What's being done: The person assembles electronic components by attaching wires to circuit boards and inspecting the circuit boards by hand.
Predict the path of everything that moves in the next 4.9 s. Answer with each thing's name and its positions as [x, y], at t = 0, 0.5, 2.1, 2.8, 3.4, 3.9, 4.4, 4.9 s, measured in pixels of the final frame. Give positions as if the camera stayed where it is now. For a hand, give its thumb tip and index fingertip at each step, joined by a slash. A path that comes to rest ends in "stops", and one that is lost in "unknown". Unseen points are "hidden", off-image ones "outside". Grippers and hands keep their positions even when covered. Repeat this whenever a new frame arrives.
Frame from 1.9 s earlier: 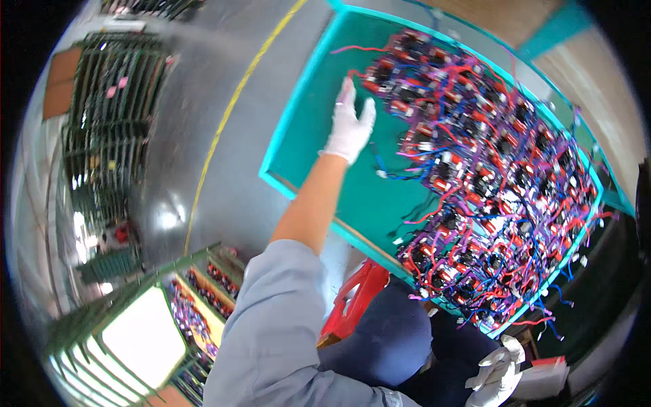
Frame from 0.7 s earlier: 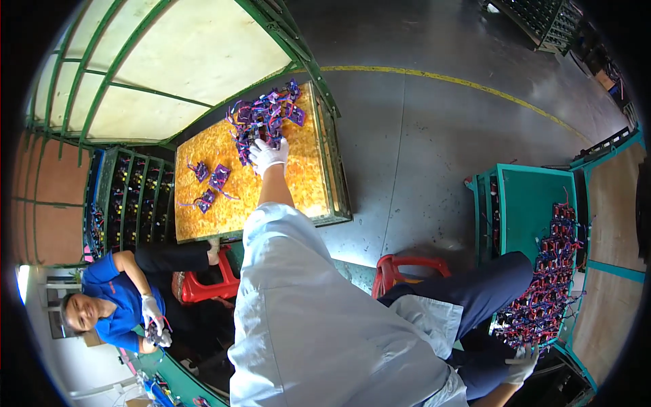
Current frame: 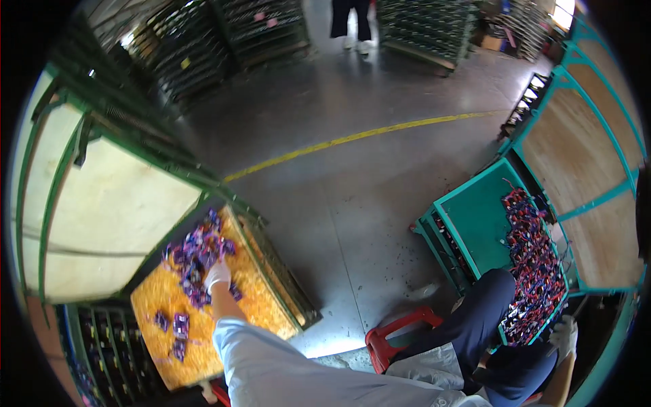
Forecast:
pile of purple circuit boards: [199, 256] [206, 247] [206, 247] [206, 247] [206, 247] [206, 247] [200, 253] [198, 238]
left hand: [232, 250]/[226, 252] [222, 298]/[203, 293] [292, 308]/[284, 305] [296, 316]/[284, 312] [286, 338]/[276, 334] [277, 270]/[269, 262] [226, 212]/[204, 201] [210, 230]/[203, 240]
right hand: [567, 323]/[566, 319] [570, 310]/[563, 307] [547, 268]/[535, 263] [483, 245]/[485, 239] [381, 245]/[381, 245] [401, 240]/[397, 240] [400, 237]/[398, 239] [409, 240]/[405, 241]

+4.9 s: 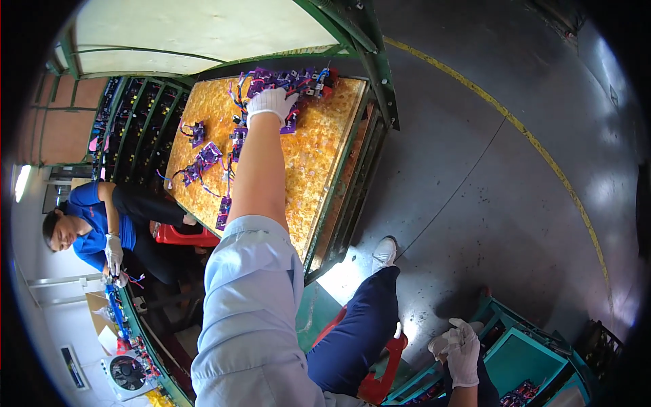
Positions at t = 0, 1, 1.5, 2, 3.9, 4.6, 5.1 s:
purple circuit board with wires: hidden [259, 87] [259, 87] [262, 98] outside outside outside
pile of purple circuit boards: [277, 94] [237, 196] [213, 257] stops
left hand: [296, 94]/[281, 98] [256, 184]/[247, 154] [270, 101]/[228, 97] [254, 111]/[246, 113] outside outside outside
right hand: [452, 329]/[451, 322] [449, 328]/[447, 320] [453, 326]/[450, 322] [445, 324]/[443, 321] outside outside outside

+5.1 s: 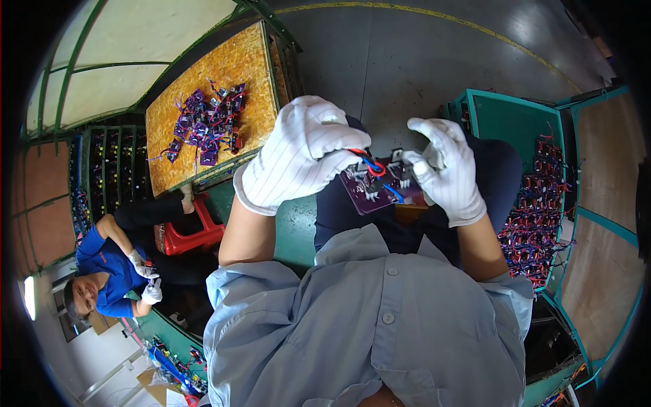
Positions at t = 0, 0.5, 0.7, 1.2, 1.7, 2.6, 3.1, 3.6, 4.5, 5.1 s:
purple circuit board with wires: [380, 185] [381, 190] [392, 167] [397, 166] [387, 154] [382, 154] [388, 144] [372, 140] [398, 142] [405, 199]
small flat metal strip: [430, 148] [401, 150] [421, 128] [447, 125] [452, 115] [440, 139] hidden hidden hidden hidden
left hand: [359, 158]/[365, 138] [380, 143]/[378, 130] [332, 91]/[313, 57] [370, 150]/[367, 129] [382, 165]/[384, 122] [374, 150]/[386, 136] [353, 142]/[385, 159] [363, 137]/[360, 112] [374, 137]/[396, 143] [401, 157]/[404, 191]
right hand: [406, 155]/[411, 130] [373, 167]/[394, 164] [390, 128]/[399, 149] [417, 121]/[419, 147] [424, 119]/[419, 144] [415, 157]/[399, 127] [413, 133]/[415, 141] [392, 148]/[391, 160] [392, 178]/[389, 177] [429, 133]/[426, 153]

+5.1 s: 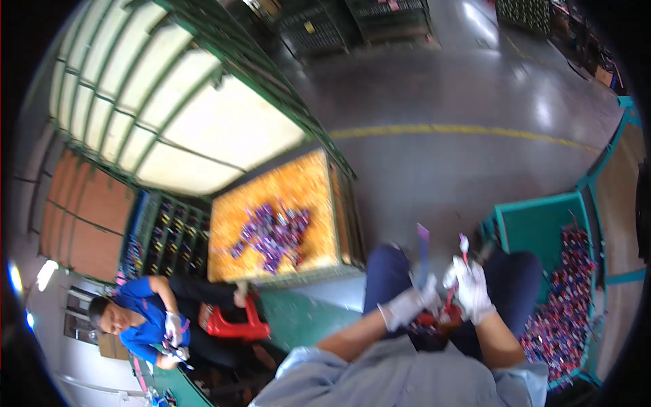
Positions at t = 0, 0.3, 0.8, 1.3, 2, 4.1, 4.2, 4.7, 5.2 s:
purple circuit board with wires: [435, 315] [432, 324] [442, 336] [429, 273] [417, 271] [423, 287] [424, 286] [428, 285] [434, 298]
left hand: [431, 282]/[435, 309] [432, 309]/[441, 297] [465, 324]/[469, 318] [402, 255]/[419, 245] [388, 254]/[412, 249] [418, 293]/[412, 266] [422, 296]/[414, 269] [419, 274]/[420, 270] [407, 275]/[424, 276]
right hand: [455, 258]/[453, 276] [431, 291]/[437, 280] [421, 289]/[426, 285] [429, 283]/[435, 247] [407, 293]/[417, 247] [421, 306]/[438, 247] [426, 298]/[436, 251] [427, 294]/[438, 270] [458, 279]/[451, 269]

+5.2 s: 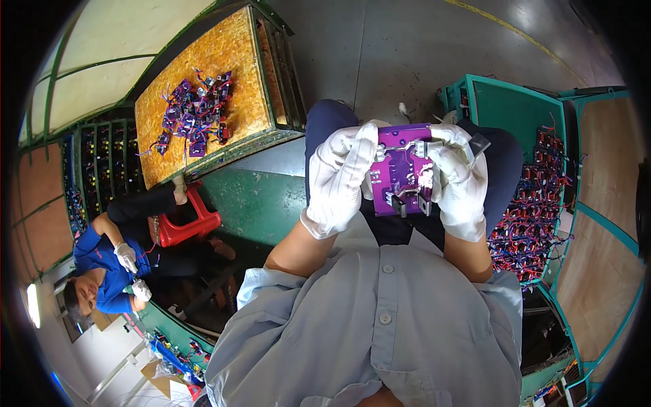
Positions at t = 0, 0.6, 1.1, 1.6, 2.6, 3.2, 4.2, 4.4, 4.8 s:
purple circuit board with wires: [403, 170] [390, 134] [406, 136] [381, 121] [371, 111] [322, 123] [344, 122] stops
small flat metal strip: [477, 146] [481, 151] [484, 155] hidden hidden [396, 116] [424, 123] [420, 118] [426, 112]
left hand: [362, 133]/[386, 137] [390, 154]/[348, 84] [370, 146]/[342, 87] [324, 148]/[326, 93] [312, 124]/[327, 90] [265, 131]/[294, 101] [290, 135]/[302, 106] [294, 137]/[302, 111] [295, 134]/[305, 110]
right hand: [437, 148]/[424, 132] [379, 184]/[409, 117] [446, 154]/[433, 126] [402, 156]/[409, 111] [400, 133]/[402, 104] [362, 126]/[340, 97] [385, 140]/[374, 101] [389, 136]/[371, 105] [395, 125]/[374, 98]

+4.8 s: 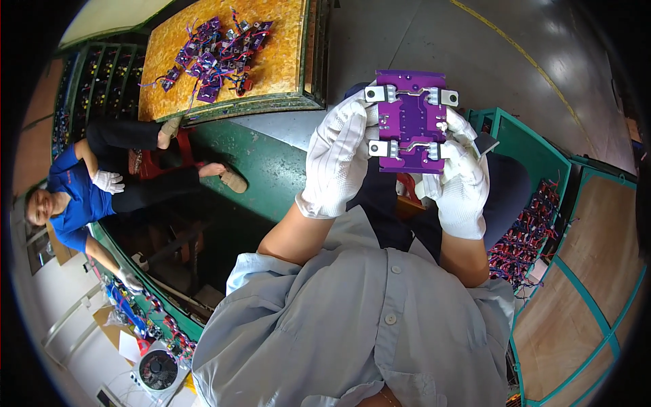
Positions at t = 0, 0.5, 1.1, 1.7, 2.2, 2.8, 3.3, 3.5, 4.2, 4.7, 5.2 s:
purple circuit board with wires: [411, 122] [432, 128] [480, 177] [499, 182] [501, 171] [500, 146] [543, 169] [540, 175] [547, 188] hidden hidden
small flat metal strip: [484, 144] [496, 157] [506, 158] [508, 188] hidden hidden hidden hidden hidden hidden hidden
left hand: [352, 114]/[367, 93] [385, 113]/[397, 92] [450, 164]/[458, 159] [483, 149]/[493, 133] [477, 149]/[489, 142] [478, 155]/[492, 149] [489, 176]/[496, 170] [495, 182]/[497, 176] [492, 198]/[492, 190] [490, 198]/[500, 190] [368, 75]/[364, 70]
right hand: [453, 144]/[439, 110] [479, 152]/[453, 121] [505, 158]/[489, 118] [505, 188]/[507, 174] [488, 191]/[495, 185] [502, 150]/[506, 146] [540, 177]/[545, 175] [544, 186]/[547, 188] [549, 193]/[552, 194] [551, 213]/[558, 208] [543, 188]/[543, 176]

